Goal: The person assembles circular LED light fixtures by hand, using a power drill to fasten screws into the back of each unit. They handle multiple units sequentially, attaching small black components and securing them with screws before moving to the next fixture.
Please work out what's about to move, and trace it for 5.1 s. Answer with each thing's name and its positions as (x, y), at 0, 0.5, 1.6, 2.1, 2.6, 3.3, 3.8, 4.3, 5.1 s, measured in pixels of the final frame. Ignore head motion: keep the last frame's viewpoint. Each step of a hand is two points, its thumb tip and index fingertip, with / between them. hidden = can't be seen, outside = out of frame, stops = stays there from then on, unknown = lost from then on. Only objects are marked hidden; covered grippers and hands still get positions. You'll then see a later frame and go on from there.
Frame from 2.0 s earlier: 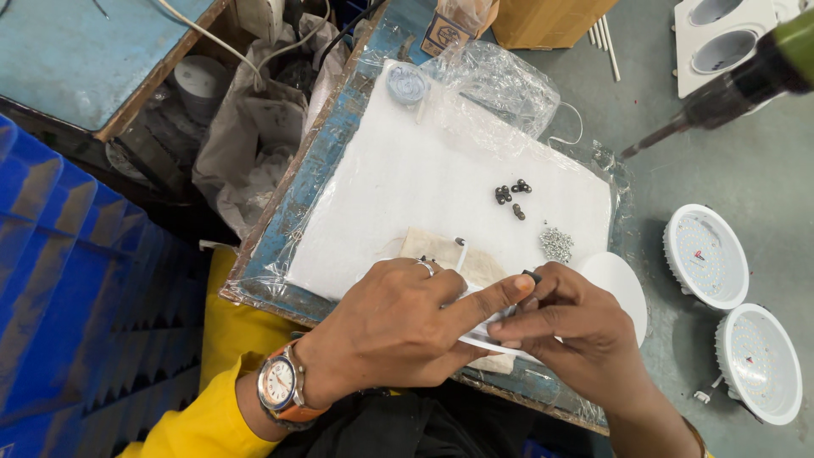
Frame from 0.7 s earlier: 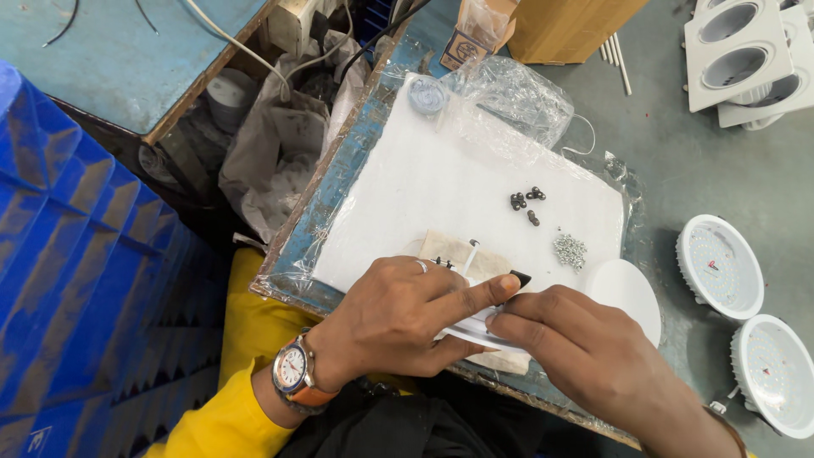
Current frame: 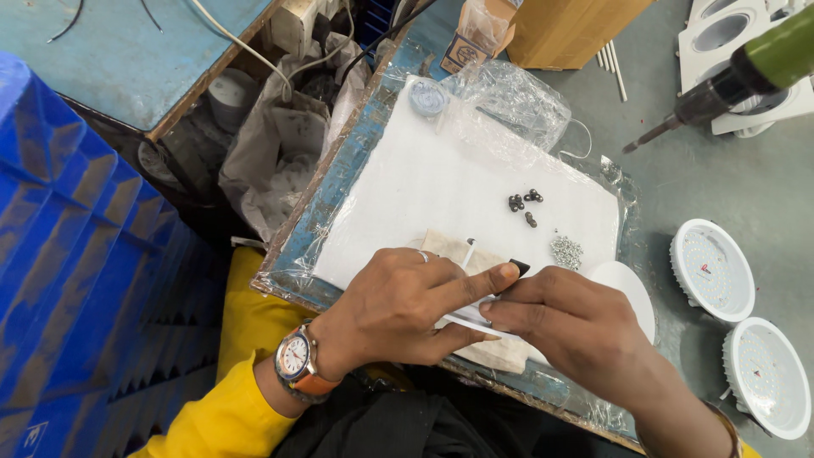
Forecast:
round white LED fixture: (478, 316) (486, 310) (498, 313) (505, 306) (492, 288) (511, 281) (453, 303) (468, 296) (467, 288)
green electric screwdriver: (750, 74) hidden (711, 340) (702, 325) (693, 309) hidden hidden hidden (743, 132)
left hand: (482, 336)/(515, 263) (480, 335)/(509, 259) (501, 343)/(525, 261) (515, 339)/(537, 256) (523, 323)/(538, 240) (497, 288)/(509, 262) (457, 369)/(478, 349) (512, 397)/(536, 362) (453, 367)/(457, 293)

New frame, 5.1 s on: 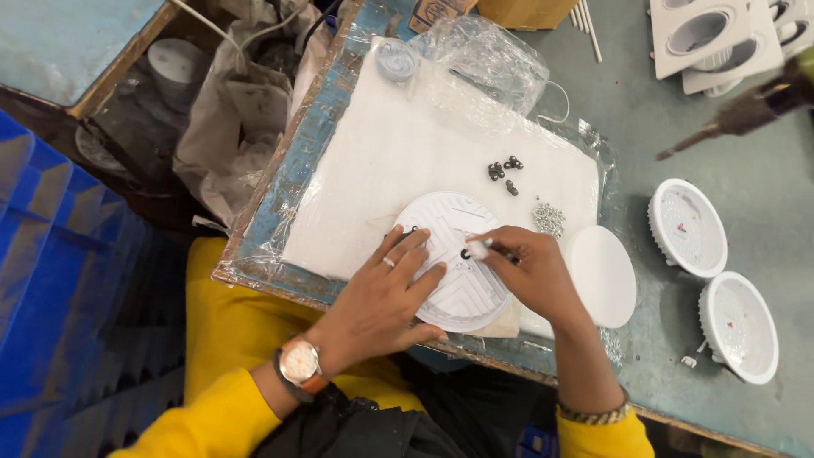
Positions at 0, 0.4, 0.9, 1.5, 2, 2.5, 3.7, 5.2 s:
left hand: (441, 343)/(441, 266) (444, 338)/(451, 266) (453, 344)/(456, 261) (454, 347)/(459, 267) (455, 349)/(460, 266) (456, 348)/(461, 267) (439, 342)/(446, 259) (431, 336)/(462, 288)
right hand: (475, 254)/(472, 240) (468, 246)/(482, 249) (475, 241)/(481, 246) (478, 244)/(482, 251) (484, 248)/(483, 249) (477, 254)/(485, 255) (471, 257)/(474, 252) (512, 170)/(511, 164)

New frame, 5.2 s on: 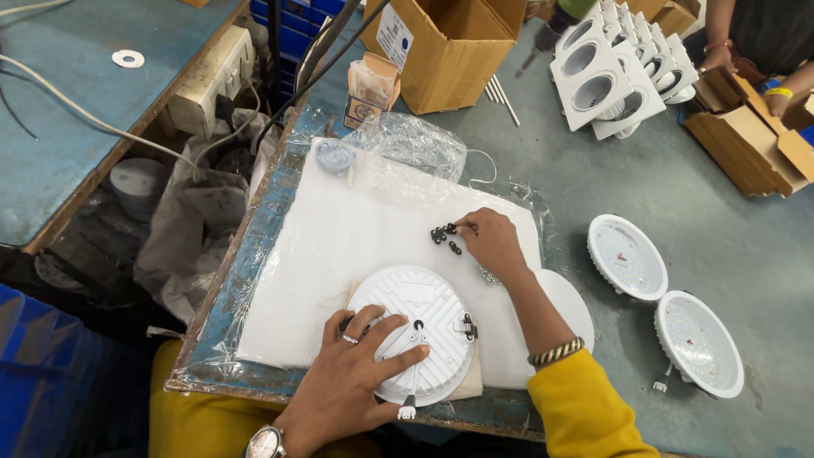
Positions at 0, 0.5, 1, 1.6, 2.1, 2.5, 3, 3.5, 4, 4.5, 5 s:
green electric screwdriver: (563, 18) (563, 18) (563, 18) (563, 18) (563, 18) (563, 18) (620, 54) (599, 268) (597, 287) stops
small black cable clamp: (458, 228) (456, 225) (441, 317) (421, 333) (425, 333) stops
left hand: (403, 409)/(425, 353) (402, 411)/(427, 353) (408, 414)/(429, 357) (406, 409)/(428, 358) (418, 341)/(424, 330) (418, 339)/(417, 342) (419, 339)/(417, 339) (420, 338)/(417, 341) (422, 338)/(420, 338) (429, 347)/(422, 336) (442, 370)/(421, 333)
right hand: (461, 229)/(459, 224) (459, 233)/(456, 222) (456, 319)/(450, 307) (438, 350)/(427, 334) (456, 351)/(434, 340) (619, 164)/(611, 146) (703, 6)/(633, 5) (723, 293)/(585, 245) (690, 342)/(577, 254) (716, 335)/(587, 253) (722, 336)/(600, 258)

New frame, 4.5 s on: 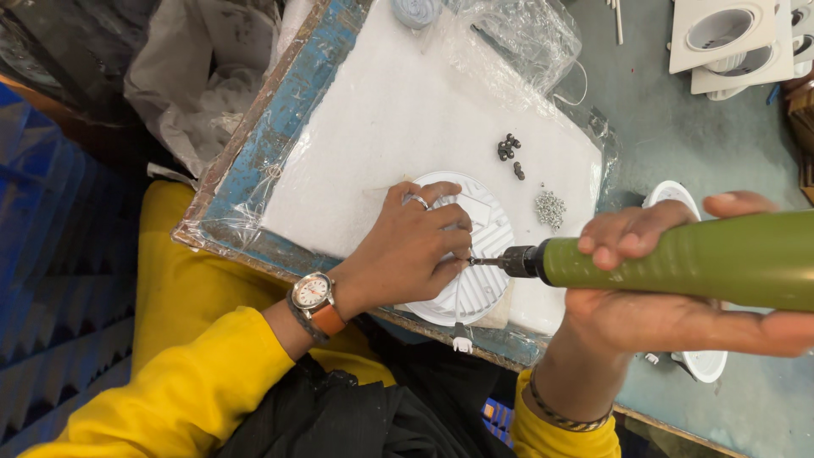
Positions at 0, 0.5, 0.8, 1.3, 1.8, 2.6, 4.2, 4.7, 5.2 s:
green electric screwdriver: (661, 261) (651, 264) (644, 294) (621, 290) (639, 263) (684, 248) hidden hidden outside
round white LED fixture: (703, 359) (703, 359) (703, 359) (703, 359) (703, 359) (703, 359) (703, 359) (703, 359) (782, 369)
left hand: (463, 270)/(457, 256) (470, 297)/(458, 253) (471, 301)/(462, 255) (472, 307)/(478, 252) (469, 302)/(477, 237) (460, 298)/(465, 234) unknown
right hand: outside/(703, 226) (810, 355)/(710, 235) (802, 370)/(694, 270) (737, 314)/(694, 262) (806, 340)/(659, 228) (795, 332)/(652, 235) (473, 208)/(474, 197) (655, 335)/(672, 332) (649, 348)/(665, 347)

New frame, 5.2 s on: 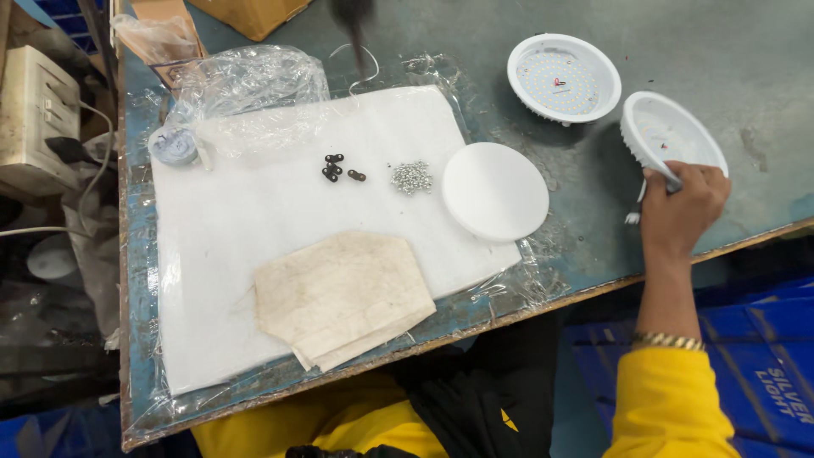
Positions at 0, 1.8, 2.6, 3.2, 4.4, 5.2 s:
round white LED fixture: (673, 142) (282, 254) (303, 267) (316, 257) (333, 246) (188, 413)
white diffuser disc: (495, 191) (683, 321) (388, 273) (371, 263) (363, 248) (216, 401)
beige cloth: (343, 296) (343, 296) (343, 296) (343, 296) (343, 296) (348, 275)
right hand: (648, 183)/(661, 171) (675, 300)/(658, 273) (436, 260)/(435, 231) (399, 271)/(410, 246) (413, 239)/(421, 201) (311, 334)/(270, 279)

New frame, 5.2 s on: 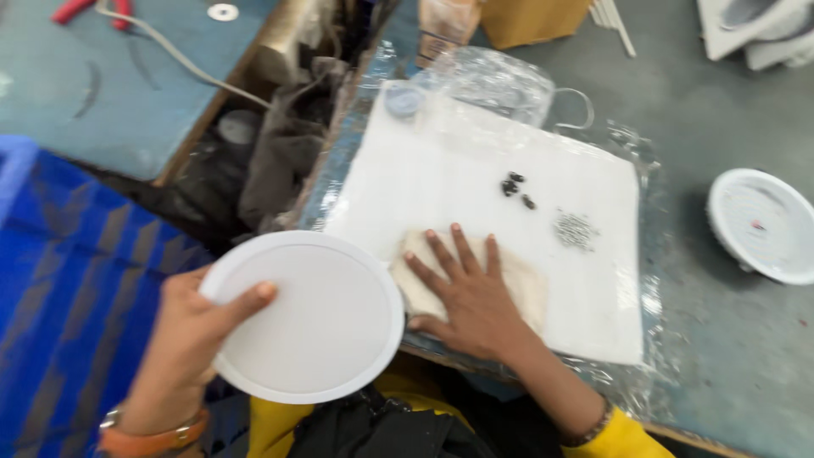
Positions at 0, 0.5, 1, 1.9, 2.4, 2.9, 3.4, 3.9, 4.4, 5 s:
round white LED fixture: (303, 317) (418, 313) (417, 315) (405, 308) (409, 300) (432, 274) (425, 284) (406, 294) (355, 224) (499, 284)
white diffuser disc: (303, 317) (418, 316) (417, 315) (400, 314) (406, 300) (432, 274) (425, 284) (406, 294) (355, 224) hidden
beige cloth: (471, 286) (434, 234) (505, 222) (419, 278) (465, 333) (383, 310) (454, 342) (514, 294) (479, 307) (479, 307)
left hand: (275, 289)/(274, 273) (421, 273)/(406, 260) (423, 288)/(403, 271) (403, 282)/(388, 257) (400, 264)/(392, 254) (381, 206)/(402, 245) (407, 228)/(401, 245) (384, 232)/(377, 256) (321, 211)/(315, 183) (499, 317)/(485, 255)
right hand: (409, 314)/(409, 251) (422, 248)/(423, 198) (504, 243)/(533, 215) (411, 304)/(440, 234) (436, 358)/(467, 298) (344, 371)/(332, 293) (452, 400)/(411, 361) (485, 289)/(483, 242) (517, 254)/(501, 214) (512, 317)/(524, 265)

